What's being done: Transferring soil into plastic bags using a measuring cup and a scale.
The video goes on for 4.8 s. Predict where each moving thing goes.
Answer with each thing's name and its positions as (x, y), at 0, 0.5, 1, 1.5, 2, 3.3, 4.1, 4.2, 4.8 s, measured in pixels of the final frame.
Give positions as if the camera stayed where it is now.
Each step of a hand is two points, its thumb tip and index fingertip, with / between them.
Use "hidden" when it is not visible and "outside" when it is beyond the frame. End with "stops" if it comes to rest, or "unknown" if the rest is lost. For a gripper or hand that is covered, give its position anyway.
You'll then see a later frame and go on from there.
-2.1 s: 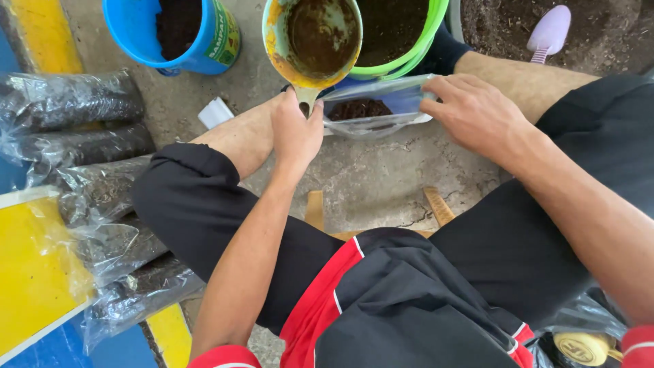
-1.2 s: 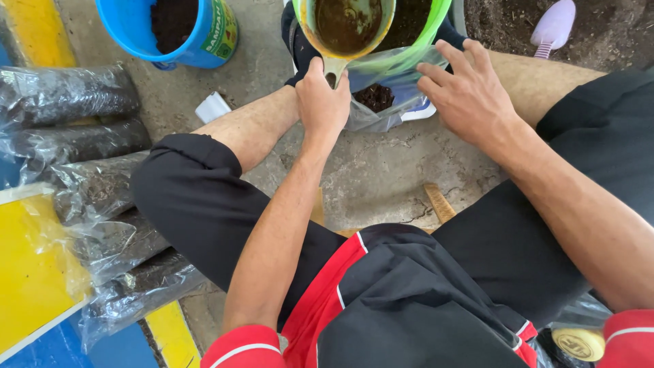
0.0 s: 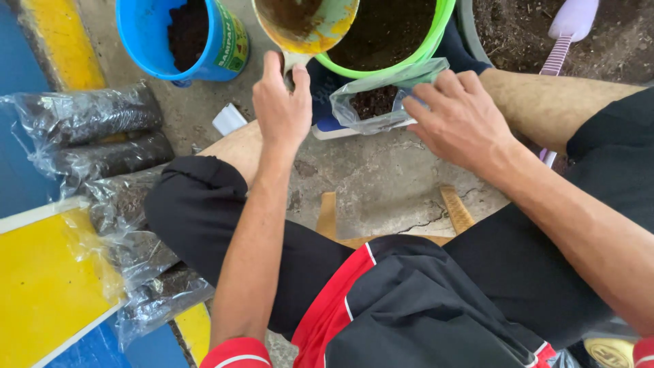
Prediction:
stained measuring cup with handle: (305, 16) (389, 4) (368, 15) (401, 18) (398, 2) (410, 39) (403, 56) (402, 59) (401, 71)
open clear plastic bag with soil: (382, 99) (386, 107) (395, 99) (385, 106) (398, 91) (413, 106) (423, 110) (430, 110) (452, 66)
left hand: (295, 64)/(289, 67) (338, 5)/outside (351, 57)/(350, 59) (370, 31)/(346, 54) (342, 44)/(331, 61) (350, 100)/(333, 89) (339, 115)/(338, 106) (338, 115)/(338, 108) (339, 127)/(340, 113)
right hand: (415, 130)/(408, 104) (418, 136)/(413, 128) (411, 148)/(401, 141) (415, 146)/(401, 137) (428, 135)/(415, 119) (428, 148)/(418, 126) (429, 145)/(419, 122) (429, 144)/(418, 119) (427, 140)/(419, 115)

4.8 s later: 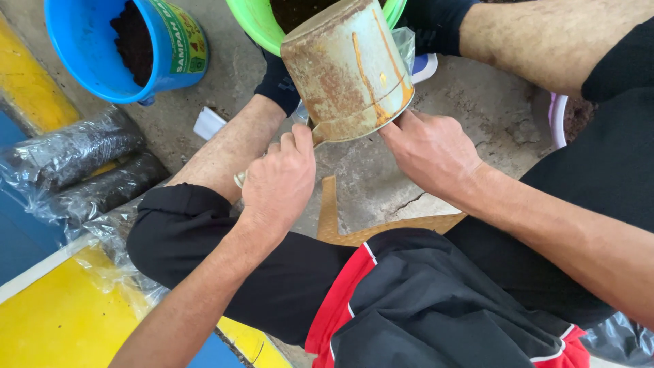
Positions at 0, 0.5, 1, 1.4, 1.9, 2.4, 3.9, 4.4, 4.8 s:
stained measuring cup with handle: (347, 72) (356, 69) (358, 77) (349, 77) (344, 85) (336, 77) (235, 55) stops
open clear plastic bag with soil: (405, 49) (403, 51) (401, 56) (397, 57) (387, 55) (392, 47) (356, 81) (352, 83) (349, 95)
left hand: (299, 150)/(294, 136) (308, 157)/(301, 137) (314, 156)/(304, 139) (307, 156)/(300, 138) (308, 156)/(301, 141) (311, 148)/(300, 129) (295, 91)/(303, 97) (299, 95)/(299, 94) (277, 95)/(271, 98)
right hand: (398, 140)/(382, 115) (401, 148)/(392, 133) (396, 148)/(391, 132) (397, 150)/(392, 135) (397, 153)/(394, 141) (398, 153)/(390, 138) (409, 94)/(420, 72) (400, 64)/(389, 73) (399, 78)/(418, 75)

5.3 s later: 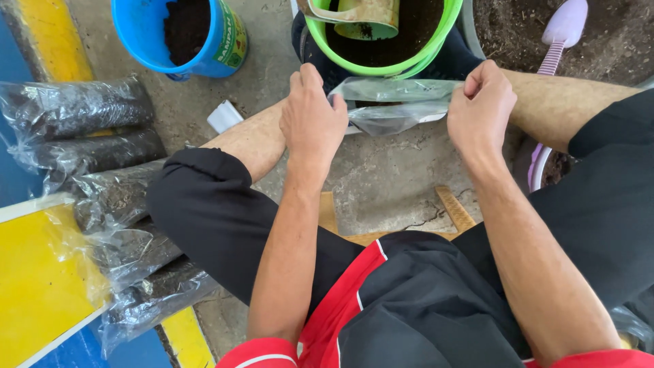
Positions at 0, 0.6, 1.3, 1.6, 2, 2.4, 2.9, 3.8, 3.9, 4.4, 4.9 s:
open clear plastic bag with soil: (393, 104) (398, 98) (396, 106) (397, 102) (395, 103) (382, 118) (387, 110) (400, 99) (399, 101) (400, 98) (395, 107)
left hand: (334, 91)/(318, 79) (334, 78)/(326, 69) (337, 81)/(331, 79) (333, 84)/(326, 86) (341, 89)/(350, 92) (320, 103)/(319, 115) (322, 88)/(321, 99) (344, 83)/(343, 86) (336, 82)/(338, 83) (370, 93)/(362, 71) (350, 110)/(351, 108)
right hand: (463, 90)/(473, 95) (477, 76)/(477, 74) (471, 81)/(473, 79) (475, 74)/(475, 75) (470, 89)/(467, 85) (445, 100)/(439, 105) (446, 86)/(448, 96) (451, 90)/(464, 76) (462, 93)/(467, 81) (427, 101)/(432, 79) (440, 135)/(433, 121)

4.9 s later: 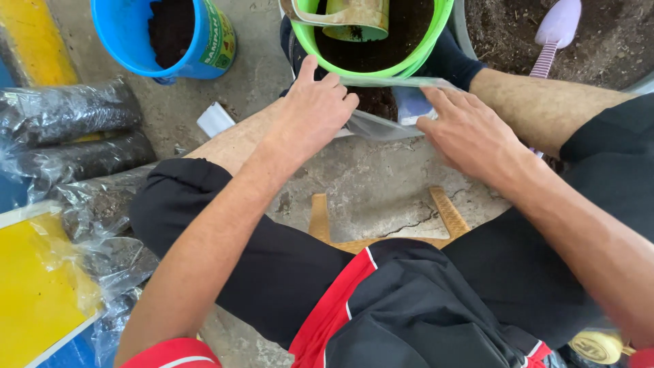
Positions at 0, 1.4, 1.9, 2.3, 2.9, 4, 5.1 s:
stained measuring cup with handle: (356, 18) (356, 18) outside (361, 19) (373, 29) (354, 1) (393, 32)
open clear plastic bag with soil: (386, 106) (387, 107) (391, 97) (394, 102) (393, 98) (407, 95) (392, 106)
left hand: (340, 109)/(340, 107) (323, 124)/(330, 120) (360, 37)/(356, 13) (334, 39)/(326, 40) (331, 2)/outside (377, 44)/(370, 53) (360, 47)/(351, 57)
right hand: (432, 135)/(425, 120) (457, 138)/(442, 129) (450, 149)/(428, 123) (430, 146)/(429, 127) (433, 146)/(428, 136) (426, 153)/(417, 144) (438, 153)/(426, 137)

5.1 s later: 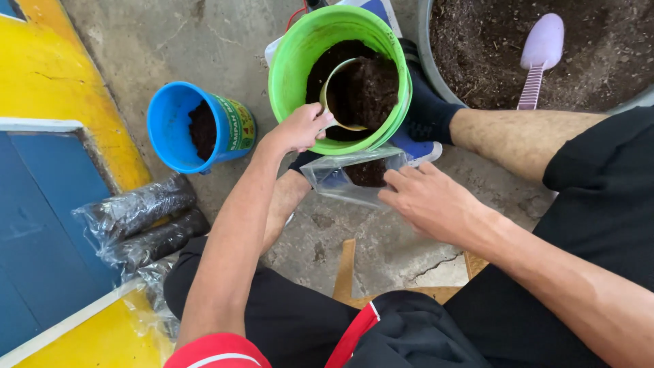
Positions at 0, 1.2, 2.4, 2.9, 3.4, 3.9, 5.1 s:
stained measuring cup with handle: (359, 94) (297, 112) (338, 131) (343, 136) (345, 140) (346, 142) (341, 148)
open clear plastic bag with soil: (355, 176) (348, 171) (364, 182) (362, 181) (358, 192) (306, 168) (389, 136)
left hand: (332, 116)/(328, 123) (268, 173)/(268, 154) (304, 200)/(295, 174) (305, 206)/(301, 178) (308, 207)/(307, 181) (309, 207)/(308, 184) (305, 212)/(305, 190)
right hand: (408, 210)/(393, 198) (389, 176)/(396, 150) (383, 209)/(373, 200) (386, 210)/(372, 198) (385, 210)/(369, 196) (389, 206)/(372, 191) (395, 209)/(389, 202)

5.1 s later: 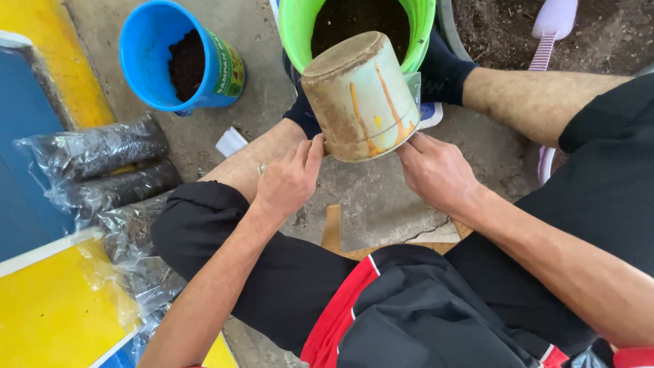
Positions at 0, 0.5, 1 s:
stained measuring cup with handle: (360, 97) (362, 99) (349, 4)
open clear plastic bag with soil: (413, 88) (418, 91) (369, 120)
left hand: (314, 164)/(318, 139) (312, 154)/(317, 128) (302, 50)/(292, 19)
right hand: (409, 166)/(405, 158) (409, 163)/(397, 148) (405, 175)/(388, 151)

